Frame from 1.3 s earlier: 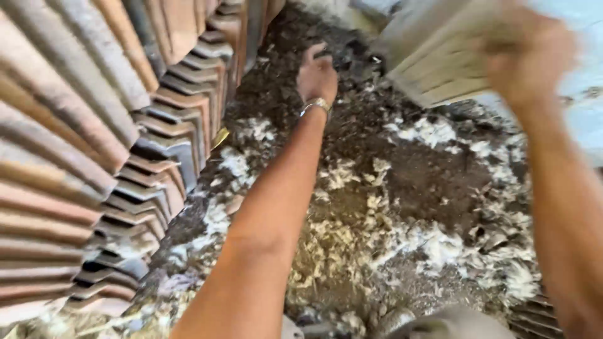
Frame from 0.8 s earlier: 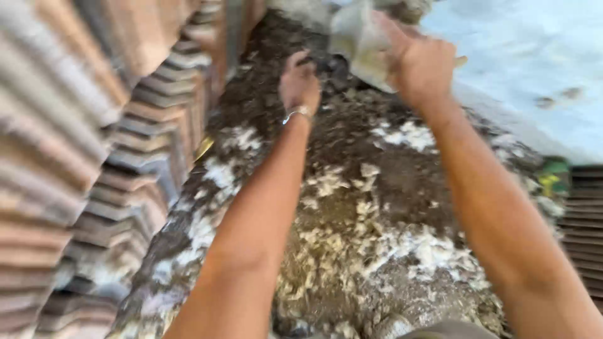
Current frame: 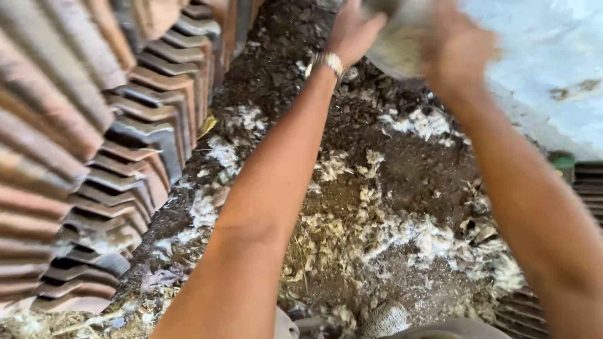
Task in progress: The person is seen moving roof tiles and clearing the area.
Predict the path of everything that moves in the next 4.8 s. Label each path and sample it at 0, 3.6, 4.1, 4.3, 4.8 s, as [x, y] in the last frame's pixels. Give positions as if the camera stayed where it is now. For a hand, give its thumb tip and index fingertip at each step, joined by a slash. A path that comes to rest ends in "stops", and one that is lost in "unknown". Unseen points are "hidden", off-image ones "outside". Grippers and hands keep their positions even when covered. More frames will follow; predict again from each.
grey roof tile: [403, 38] hidden hidden hidden outside
clump of whitish fluffy debris: hidden hidden [356, 52] [351, 57] [352, 79]
right hand: [440, 41]/[436, 11] [333, 118]/[311, 98] [343, 85]/[351, 53] [353, 73]/[367, 50] [358, 21]/[396, 2]

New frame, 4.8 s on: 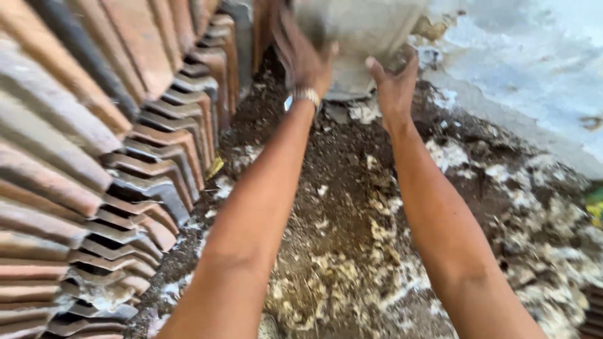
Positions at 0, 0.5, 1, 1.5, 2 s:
grey roof tile: [356, 33] [345, 40] [353, 42] [348, 57] [344, 58]
left hand: [343, 42]/[298, 18] [348, 40]/[299, 15] [361, 51]/[315, 6] [348, 60]/[306, 16] [304, 43]/[289, 19]
right hand: [367, 61]/[403, 41] [362, 37]/[388, 30] [377, 38]/[385, 33] [370, 41]/[386, 24] [380, 44]/[393, 30]

